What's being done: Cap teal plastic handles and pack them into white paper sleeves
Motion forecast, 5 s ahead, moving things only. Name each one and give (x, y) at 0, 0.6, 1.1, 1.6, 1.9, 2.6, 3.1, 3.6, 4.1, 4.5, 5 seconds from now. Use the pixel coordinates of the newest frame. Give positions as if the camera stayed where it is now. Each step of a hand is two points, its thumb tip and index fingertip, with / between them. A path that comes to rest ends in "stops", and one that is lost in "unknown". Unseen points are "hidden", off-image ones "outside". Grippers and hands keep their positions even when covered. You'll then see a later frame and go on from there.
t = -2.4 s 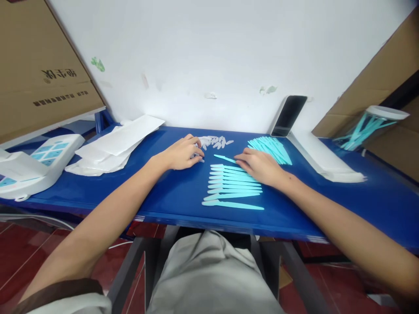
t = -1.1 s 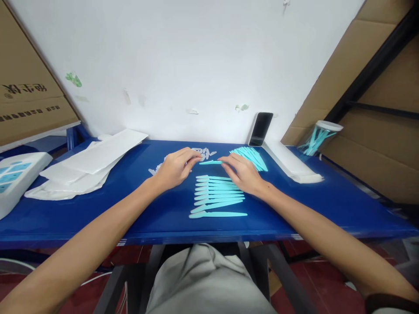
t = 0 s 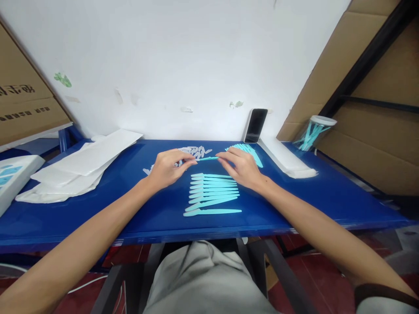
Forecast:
single teal plastic handle: (212, 159) (210, 162) (212, 168) (208, 174) hidden hidden hidden hidden hidden hidden hidden
small translucent cap: (194, 160) (201, 163) (200, 168) hidden hidden hidden hidden hidden hidden hidden hidden
left hand: (197, 163)/(195, 162) (205, 167)/(202, 166) (187, 159)/(185, 163) (203, 195)/(207, 168) (198, 218)/(207, 174) (197, 223)/(206, 174) (196, 216)/(204, 173) (197, 212)/(206, 174) (198, 208)/(206, 174) (199, 207)/(206, 178) (200, 197)/(202, 185)
right hand: (220, 159)/(215, 158) (215, 163)/(210, 163) (215, 167)/(210, 168) (209, 181)/(202, 172) (212, 216)/(200, 176) (212, 215)/(201, 175) (211, 212)/(203, 174) (210, 211)/(200, 174) (211, 210)/(202, 174) (210, 209)/(203, 175) (209, 200)/(209, 186)

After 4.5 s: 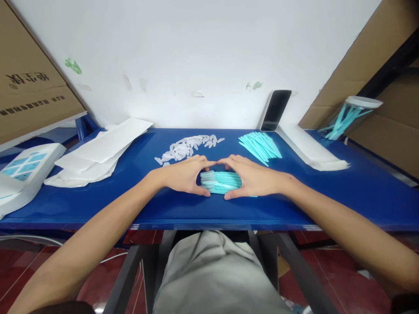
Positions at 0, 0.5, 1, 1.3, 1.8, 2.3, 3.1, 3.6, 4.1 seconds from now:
bunch of capped teal handles: (221, 181) (221, 177) (219, 170) (221, 172) (225, 162) (248, 148) (253, 144) stops
white paper sleeve: (108, 143) (108, 143) (108, 143) (108, 143) (108, 143) (108, 143) (109, 136) (75, 93) hidden
left hand: (211, 197)/(218, 167) (213, 187)/(214, 175) (215, 174)/(211, 174) (213, 174)/(212, 177) (188, 145)/(183, 148) (126, 126)/(119, 122) (132, 137)/(122, 132) (109, 112)/(91, 98) (93, 104)/(58, 74)
right hand: (224, 200)/(215, 165) (223, 190)/(221, 176) (223, 175)/(222, 174) (227, 179)/(224, 174) (223, 168)/(222, 165) (230, 143)/(240, 150) (238, 136)/(243, 145) (232, 144)/(240, 148) (234, 142)/(241, 147)

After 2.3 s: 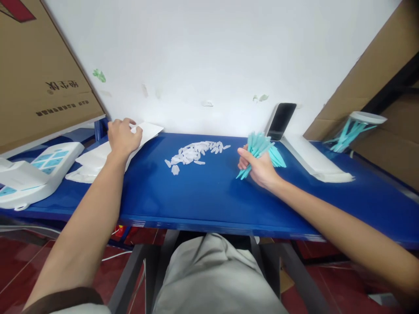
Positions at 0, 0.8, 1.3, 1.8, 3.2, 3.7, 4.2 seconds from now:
white paper sleeve: (131, 142) (130, 138) (116, 104) (107, 101) hidden (175, 113) (189, 144)
left hand: (140, 129)/(134, 125) (144, 139)/(135, 134) (128, 116)/(114, 103) (122, 111)/(96, 85) unknown
right hand: (237, 150)/(246, 157) (245, 144)/(249, 153) (239, 151)/(246, 155) (240, 149)/(247, 154) (234, 157)/(250, 164) (237, 160)/(249, 167) (259, 160)/(257, 161)

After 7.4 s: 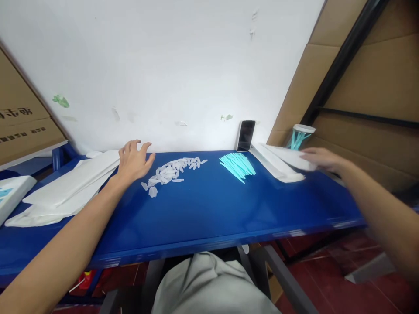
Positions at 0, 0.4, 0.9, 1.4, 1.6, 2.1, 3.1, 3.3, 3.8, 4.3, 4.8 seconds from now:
bunch of uncapped teal handles: hidden hidden (236, 169) (231, 165) (225, 168) (203, 196) (205, 190) stops
left hand: (154, 152)/(151, 144) (147, 156)/(137, 155) (151, 156)/(147, 160) (147, 158)/(147, 163) (154, 161)/(154, 166) (170, 166)/(170, 172) (193, 195)/(198, 175) (193, 195)/(198, 174) (189, 184)/(195, 175) (187, 181)/(194, 175) (187, 181)/(194, 179)

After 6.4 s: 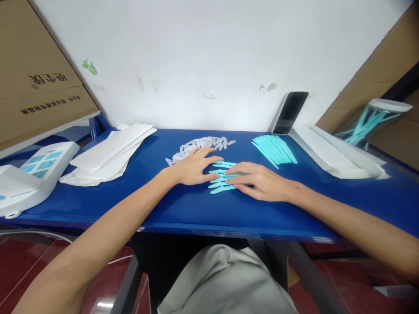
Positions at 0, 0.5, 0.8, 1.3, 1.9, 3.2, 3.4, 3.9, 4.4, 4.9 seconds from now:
right hand: (236, 186)/(225, 186) (235, 186)/(225, 187) (235, 184)/(226, 184) (234, 187)/(225, 187) (234, 185)/(227, 185) (235, 183)/(227, 178) (235, 182)/(226, 178) (235, 184)/(226, 180) (244, 162)/(243, 157) (250, 155)/(249, 154)

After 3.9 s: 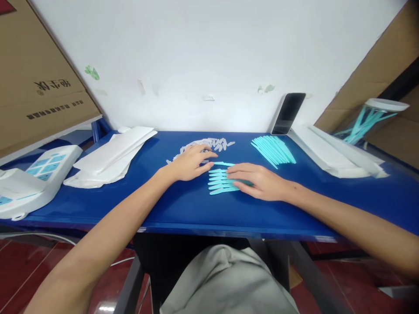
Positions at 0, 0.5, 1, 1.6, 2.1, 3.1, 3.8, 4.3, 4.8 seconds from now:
pair of teal plastic handles: hidden hidden hidden hidden hidden (257, 146) (239, 153) (233, 159) (237, 161)
left hand: (214, 164)/(218, 159) (214, 164)/(216, 161) (213, 164)/(216, 162) (213, 164)/(216, 161) (213, 166)/(219, 161) (214, 165)/(219, 153) (214, 165)/(219, 155) (218, 167)/(222, 157) (226, 166)/(228, 158)
right hand: (234, 184)/(226, 181) (244, 162)/(243, 158) (250, 156)/(249, 155) (242, 169)/(235, 168) (242, 170)/(233, 166) (249, 159)/(245, 154) (244, 167)/(238, 160) (240, 177)/(227, 164) (248, 163)/(238, 150)

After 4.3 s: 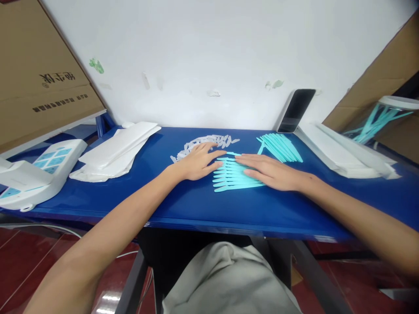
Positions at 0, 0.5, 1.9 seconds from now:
left hand: (222, 164)/(226, 154) (231, 163)/(232, 155) (210, 156)/(217, 149)
right hand: (245, 174)/(231, 161) (253, 161)/(243, 148) (240, 180)/(228, 166)

